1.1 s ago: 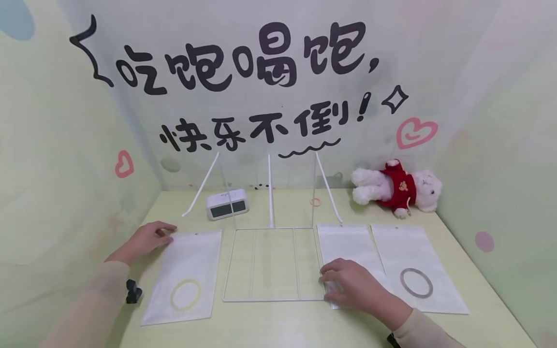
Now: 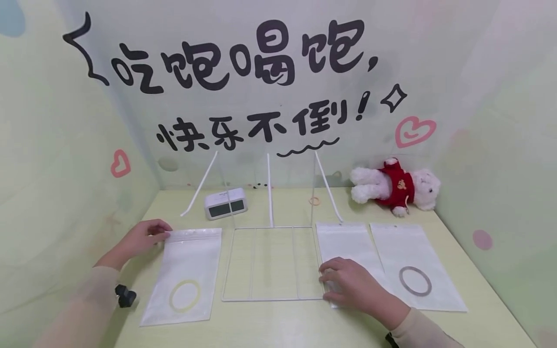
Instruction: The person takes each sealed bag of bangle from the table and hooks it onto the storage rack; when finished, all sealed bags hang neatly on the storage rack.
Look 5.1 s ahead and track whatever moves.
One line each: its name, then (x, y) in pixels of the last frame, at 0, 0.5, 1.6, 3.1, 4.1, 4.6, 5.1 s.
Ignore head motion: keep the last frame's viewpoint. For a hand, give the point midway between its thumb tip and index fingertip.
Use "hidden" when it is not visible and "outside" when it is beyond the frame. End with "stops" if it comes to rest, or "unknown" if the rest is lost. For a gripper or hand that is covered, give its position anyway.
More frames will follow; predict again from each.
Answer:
sealed bag with yellow bangle: (184, 275) (183, 272) (186, 266) (180, 265) (188, 241) (197, 219) (205, 208)
left hand: (169, 234) (161, 228) (151, 224) (121, 234) (138, 209) (158, 180) (167, 170)
right hand: (325, 291) (326, 291) (326, 291) (330, 302) (329, 302) (326, 294) (326, 293)

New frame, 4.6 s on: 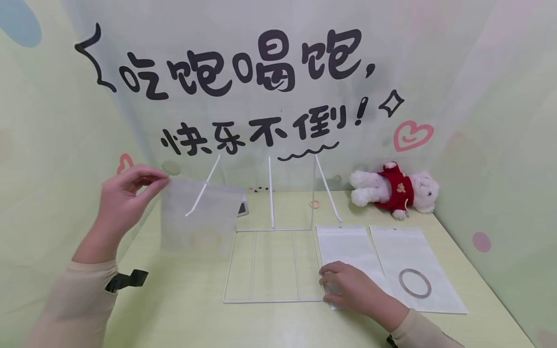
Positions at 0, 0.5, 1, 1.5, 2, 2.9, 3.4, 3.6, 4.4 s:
sealed bag with yellow bangle: (200, 218) (208, 209) (214, 207) stops
left hand: (164, 181) (172, 172) (164, 184) (165, 225) (205, 267) (227, 291) stops
right hand: (325, 293) (325, 293) (326, 294) (325, 294) (327, 292) (327, 292) (328, 287) (338, 270) (360, 233)

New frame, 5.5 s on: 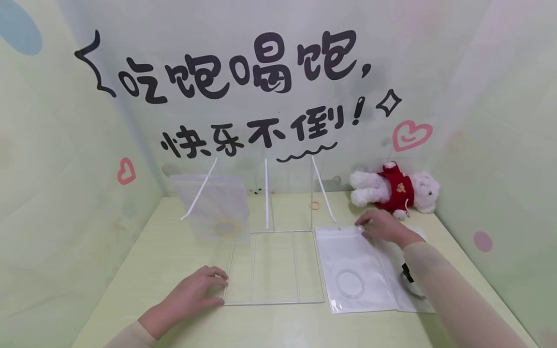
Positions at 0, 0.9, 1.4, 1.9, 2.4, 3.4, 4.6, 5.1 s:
sealed bag with pale bangle: (353, 268) (351, 269) (351, 271) (349, 270) (346, 267) (326, 263) (296, 253) (290, 248)
right hand: (361, 230) (364, 234) (362, 234) (365, 232) (364, 230) (348, 240) (309, 224) (299, 218)

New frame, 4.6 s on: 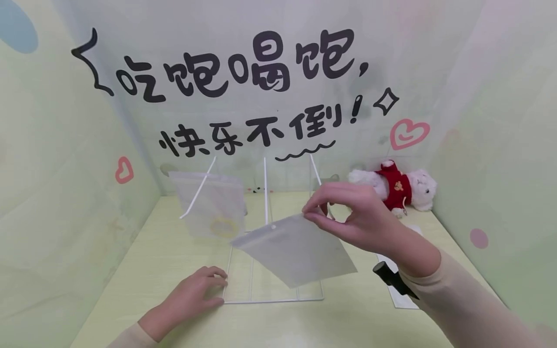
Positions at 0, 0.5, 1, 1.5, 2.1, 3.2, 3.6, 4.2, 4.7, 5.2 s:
sealed bag with pale bangle: (296, 249) (290, 245) (288, 233) (280, 221) (276, 223) stops
sealed bag with brown bangle: (404, 276) (404, 276) (404, 276) (404, 276) (404, 276) (404, 276) (404, 276) (404, 276) (404, 276) (423, 267)
right hand: (308, 221) (298, 215) (296, 200) (294, 188) (301, 187) (389, 211) (408, 219) (412, 225) (416, 230) (416, 230)

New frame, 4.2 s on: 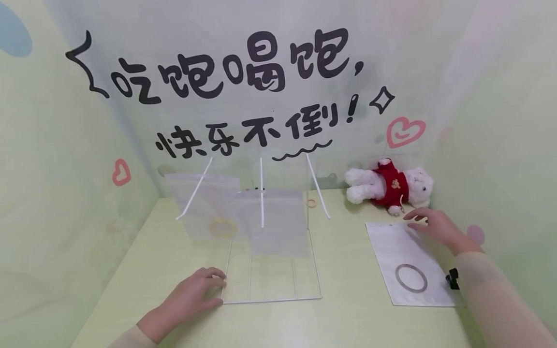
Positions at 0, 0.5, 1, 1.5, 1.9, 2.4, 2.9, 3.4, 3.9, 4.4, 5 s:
sealed bag with brown bangle: (409, 263) (409, 263) (409, 264) (410, 264) (410, 265) (411, 265) (407, 261) (406, 259) (393, 245) (375, 244) (355, 250)
right hand: (409, 223) (413, 228) (413, 229) (417, 227) (420, 229) (427, 229) (432, 223) (432, 219) (428, 218) (399, 218) (381, 223)

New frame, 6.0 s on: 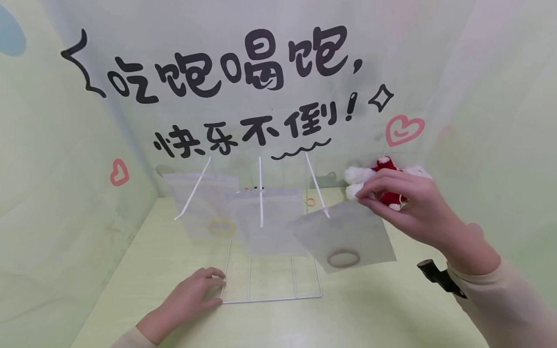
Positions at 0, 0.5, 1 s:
sealed bag with brown bangle: (346, 236) (339, 222) (324, 215)
right hand: (364, 203) (355, 193) (350, 185)

